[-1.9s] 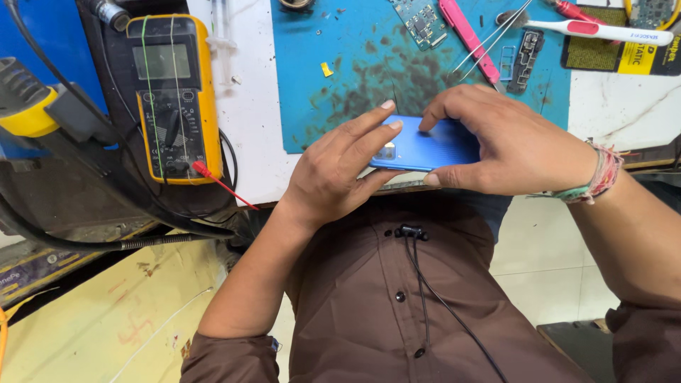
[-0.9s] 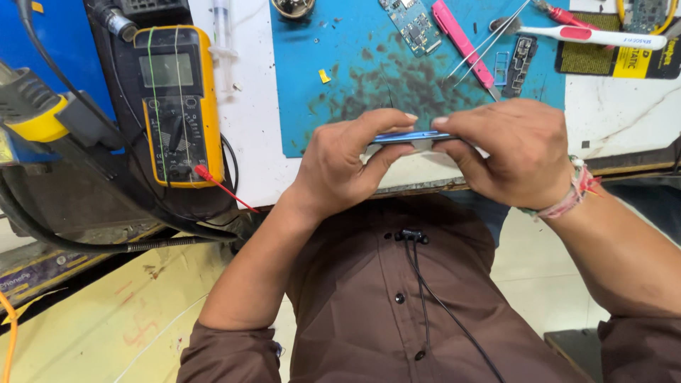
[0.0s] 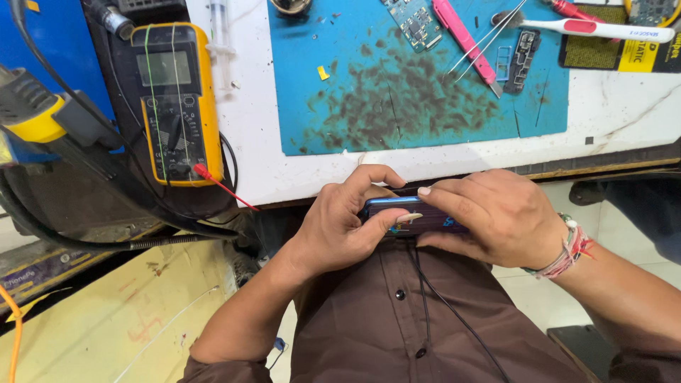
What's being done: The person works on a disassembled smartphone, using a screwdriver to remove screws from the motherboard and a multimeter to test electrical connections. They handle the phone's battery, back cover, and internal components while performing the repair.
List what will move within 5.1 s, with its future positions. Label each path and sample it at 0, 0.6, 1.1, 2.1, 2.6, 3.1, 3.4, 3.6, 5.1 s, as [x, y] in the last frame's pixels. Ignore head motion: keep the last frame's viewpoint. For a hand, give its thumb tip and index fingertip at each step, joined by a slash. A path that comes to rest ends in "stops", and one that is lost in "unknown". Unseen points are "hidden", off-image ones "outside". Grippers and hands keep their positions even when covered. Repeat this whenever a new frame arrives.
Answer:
smartphone: [420, 216] [421, 204] [418, 197] [421, 189] [421, 185] [424, 138] [431, 76] [426, 60] [421, 41]
left hand: [402, 215]/[395, 183] [402, 197]/[395, 166] [401, 190]/[396, 161] [399, 186]/[402, 163] [400, 180]/[399, 163] [408, 131]/[408, 111] [412, 67]/[418, 43] [411, 49]/[407, 26] [400, 26]/[402, 3]
right hand: [427, 239]/[427, 190] [430, 229]/[428, 175] [428, 224]/[431, 166] [426, 214]/[430, 157] [426, 210]/[424, 156] [432, 160]/[437, 106] [435, 103]/[445, 38] [435, 92]/[437, 17] [426, 71]/outside

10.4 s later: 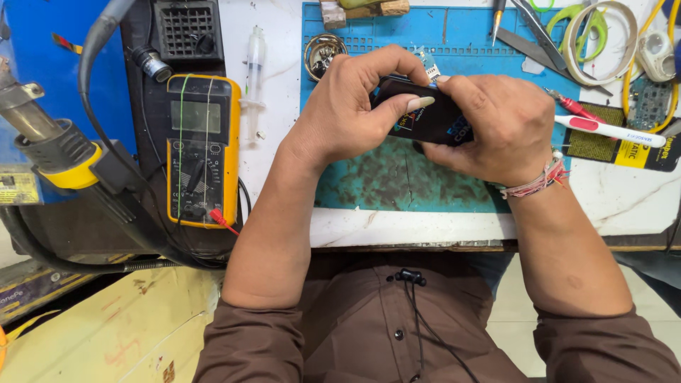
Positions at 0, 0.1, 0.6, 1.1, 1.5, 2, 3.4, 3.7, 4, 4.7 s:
left hand: [417, 101]/[420, 83] [417, 99]/[420, 82] [418, 100]/[419, 83] [413, 101]/[419, 84] [414, 101]/[420, 85] [414, 103]/[423, 86] [416, 107]/[423, 86] [419, 105]/[423, 40] [420, 104]/[423, 41] [420, 102]/[423, 45]

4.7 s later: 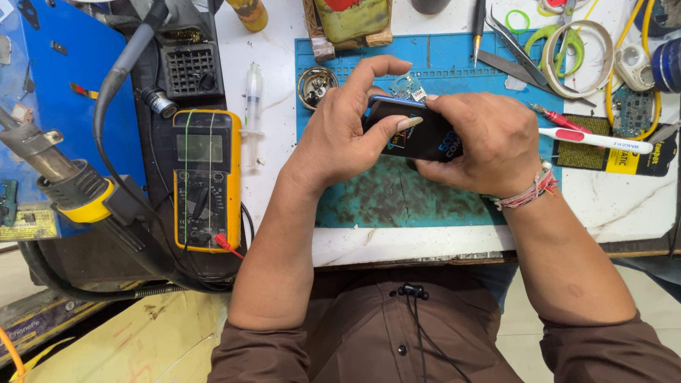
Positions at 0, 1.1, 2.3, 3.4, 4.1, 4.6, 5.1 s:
smartphone: [421, 131] [423, 131] [437, 107] [414, 198] [420, 197] [408, 195] [407, 194]
blue phone back cover: hidden hidden hidden [414, 201] [420, 200] [414, 247] [410, 250]
left hand: [405, 120]/[403, 69] [407, 122]/[404, 70] [398, 103]/[408, 78] [385, 227]/[371, 164] [387, 224]/[396, 164] [374, 246]/[369, 221] [379, 245]/[369, 214]
right hand: [421, 151]/[434, 99] [422, 152]/[432, 101] [423, 142]/[472, 71] [428, 235]/[440, 182] [433, 235]/[439, 162] [452, 203]/[442, 192] [399, 225]/[385, 213]

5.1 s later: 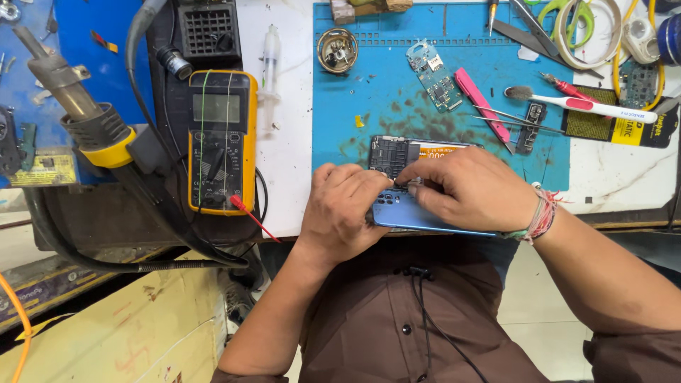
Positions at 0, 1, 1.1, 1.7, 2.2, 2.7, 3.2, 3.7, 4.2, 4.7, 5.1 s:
smartphone: [424, 162] [425, 165] [425, 165] [425, 165] [428, 164] [414, 169] [414, 169] [456, 162] [430, 166] [426, 167] [425, 169]
blue phone back cover: [428, 214] [397, 217] [360, 169] [319, 129] stops
red screwdriver: [571, 90] [571, 90] [562, 91] [642, 40] [519, 111] [443, 134] [439, 140] [435, 135] [432, 130] [424, 125] [419, 131]
white and red toothbrush: [583, 105] [583, 105] [573, 105] [564, 115] stops
left hand: [394, 213]/[386, 181] [343, 221]/[347, 210] [317, 202]/[320, 181] [356, 181]/[306, 121] [400, 197]/[377, 136] [415, 198]/[384, 137] [412, 195]/[379, 134] [399, 192]/[379, 139] [413, 193]/[375, 132] [419, 194]/[370, 126] [420, 196]/[368, 128]
right hand: [416, 191]/[402, 181] [582, 101]/[579, 89] [579, 100]/[578, 90] [633, 73]/[634, 66] [506, 109]/[524, 91] [442, 141]/[471, 115] [437, 146]/[461, 121] [394, 165]/[384, 152] [425, 127]/[428, 109] [431, 128]/[425, 108] [428, 131]/[418, 115]

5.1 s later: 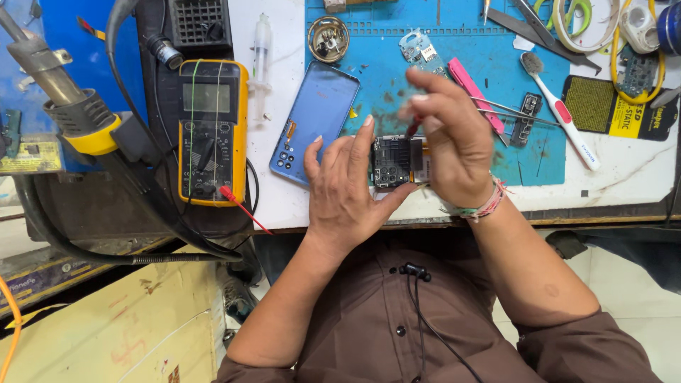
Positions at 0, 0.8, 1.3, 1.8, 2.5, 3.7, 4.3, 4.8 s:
red screwdriver: [416, 121] [419, 118] [443, 104] [398, 124] [387, 148] [384, 111] [376, 119] [375, 119]
left hand: [416, 189]/[365, 119] [417, 189]/[369, 115] [386, 161]/[380, 151] [391, 169]/[385, 159] [387, 172]/[386, 158] [341, 131]/[333, 113] [379, 161]/[373, 143] [380, 162]/[372, 142]
right hand: [425, 123]/[415, 107] [427, 112]/[427, 87] [447, 109]/[466, 78] [403, 125]/[412, 103] [382, 157]/[372, 152] [377, 122]/[379, 109] [371, 125]/[375, 109] [371, 124]/[373, 109]

